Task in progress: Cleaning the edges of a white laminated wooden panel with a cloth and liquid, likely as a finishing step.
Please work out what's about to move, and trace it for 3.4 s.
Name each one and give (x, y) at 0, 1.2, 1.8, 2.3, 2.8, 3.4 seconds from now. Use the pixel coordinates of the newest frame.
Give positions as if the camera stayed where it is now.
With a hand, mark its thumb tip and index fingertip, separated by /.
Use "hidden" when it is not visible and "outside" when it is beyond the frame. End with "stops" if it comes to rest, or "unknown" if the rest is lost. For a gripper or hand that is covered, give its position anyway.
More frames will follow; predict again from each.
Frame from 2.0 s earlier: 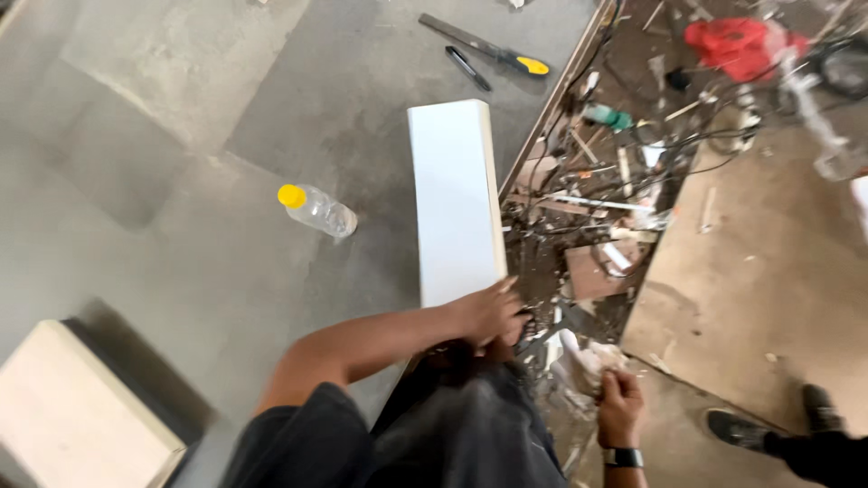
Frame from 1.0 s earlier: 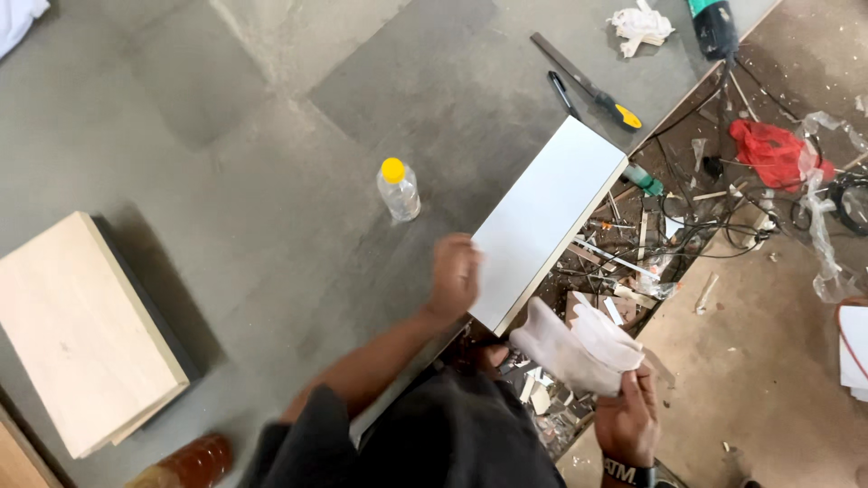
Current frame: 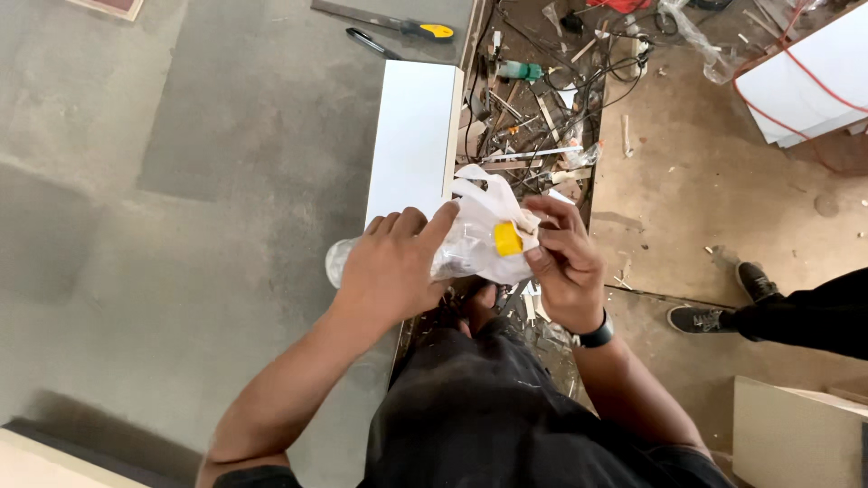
white cloth rag: (491, 217) (498, 260) (530, 250) (616, 258) (536, 247) (508, 236)
clear plastic bottle with yellow cap: (423, 253) (420, 245) (289, 208) (273, 216) (266, 219) (266, 219)
left hand: (445, 283)/(453, 214) (450, 244)/(458, 213) (325, 197)/(262, 191) (322, 222)/(239, 222) (376, 180)/(367, 208) (420, 176)/(399, 157)
right hand: (529, 245)/(530, 246) (524, 233)/(517, 230) (584, 238)/(582, 237) (653, 250)/(652, 249) (575, 236)/(574, 229) (523, 238)/(524, 231)

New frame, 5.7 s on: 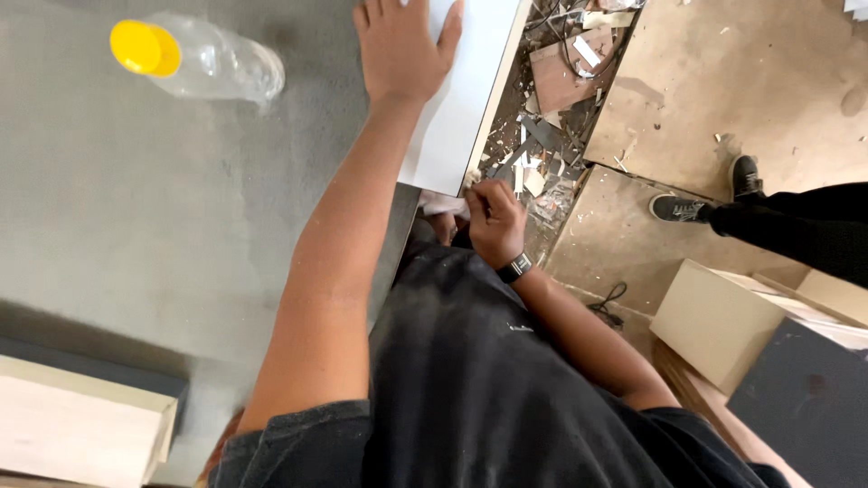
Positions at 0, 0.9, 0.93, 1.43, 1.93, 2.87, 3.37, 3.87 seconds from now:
white cloth rag: (450, 201) (484, 148) (482, 150) (463, 177) (474, 148) (500, 82) (453, 60) (498, 65)
white laminated wooden panel: (468, 61) (468, 61) (468, 61) (468, 61) (457, 17) (467, 18) (435, 14) outside
right hand: (473, 184)/(474, 194) (474, 160)/(464, 157) (482, 141)/(470, 136) (478, 135)/(479, 143) (487, 90)/(490, 101) (450, 96)/(446, 88) (440, 81)/(438, 76) (471, 70)/(467, 71)

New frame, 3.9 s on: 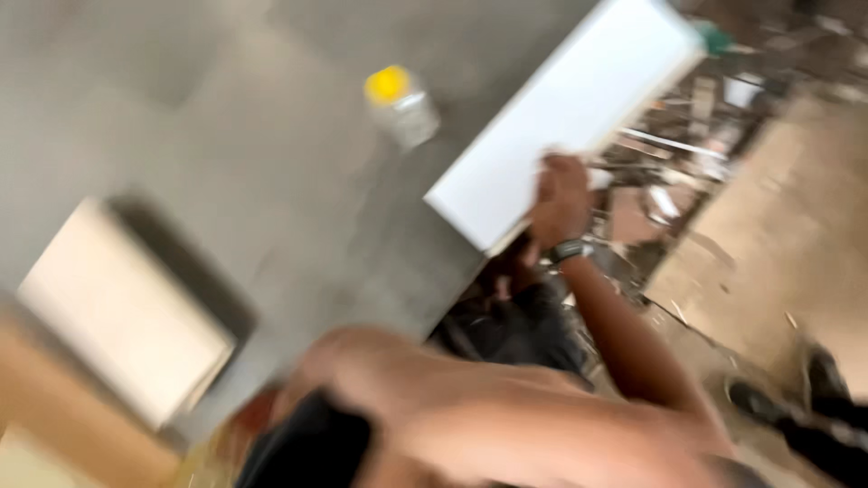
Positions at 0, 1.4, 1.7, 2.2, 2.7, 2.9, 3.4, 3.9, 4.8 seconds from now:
white cloth rag: (586, 171) (548, 212) (545, 208) (554, 213) (512, 238) (505, 271) (528, 201) (520, 213) (521, 233)
white laminated wooden panel: (567, 119) (528, 144) stops
right hand: (564, 169)/(561, 170) (521, 231)/(513, 238) (564, 166)/(560, 179) (515, 236)/(519, 230) (487, 261)/(484, 262) (525, 268)/(524, 252) (532, 192)/(530, 189) (527, 185)/(530, 188) (558, 177)/(547, 195)

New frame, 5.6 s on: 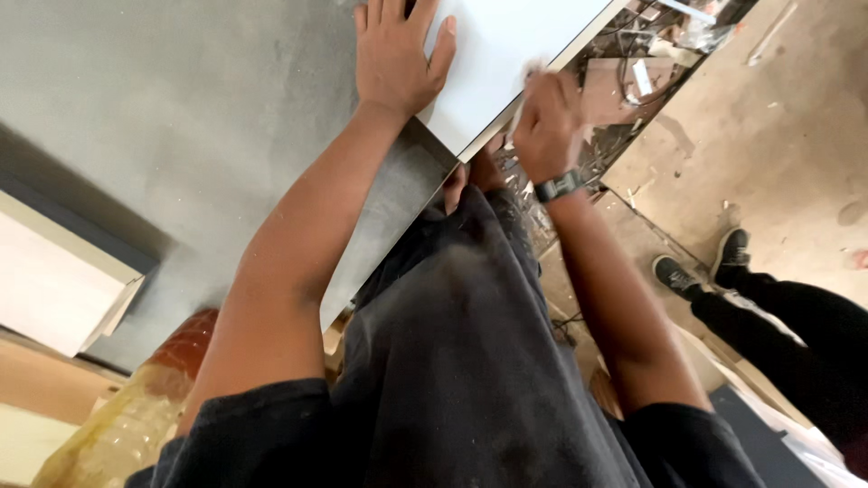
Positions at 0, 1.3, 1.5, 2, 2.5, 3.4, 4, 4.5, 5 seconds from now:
white cloth rag: (526, 92) (480, 147) (467, 172) (570, 96) (605, 52) outside (605, 59) (525, 186) (608, 191)
white laminated wooden panel: (522, 38) (522, 38) (522, 38) (562, 34) outside outside (570, 8) (541, 43) (541, 43)
right hand: (532, 96)/(522, 91) (461, 168)/(455, 168) (457, 189)/(452, 182) (530, 118)/(527, 109) unknown

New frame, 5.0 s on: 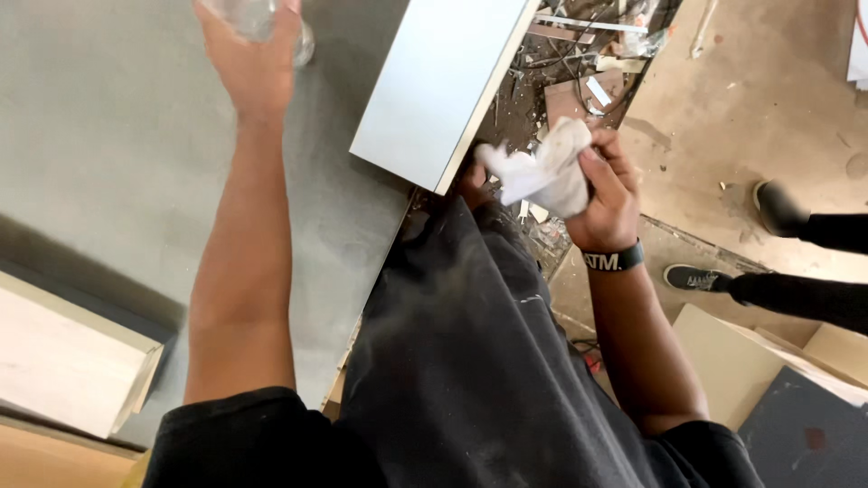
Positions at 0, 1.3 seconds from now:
clear plastic bottle with yellow cap: (260, 19) (460, 161)
left hand: (294, 3)/outside (470, 164)/(487, 131)

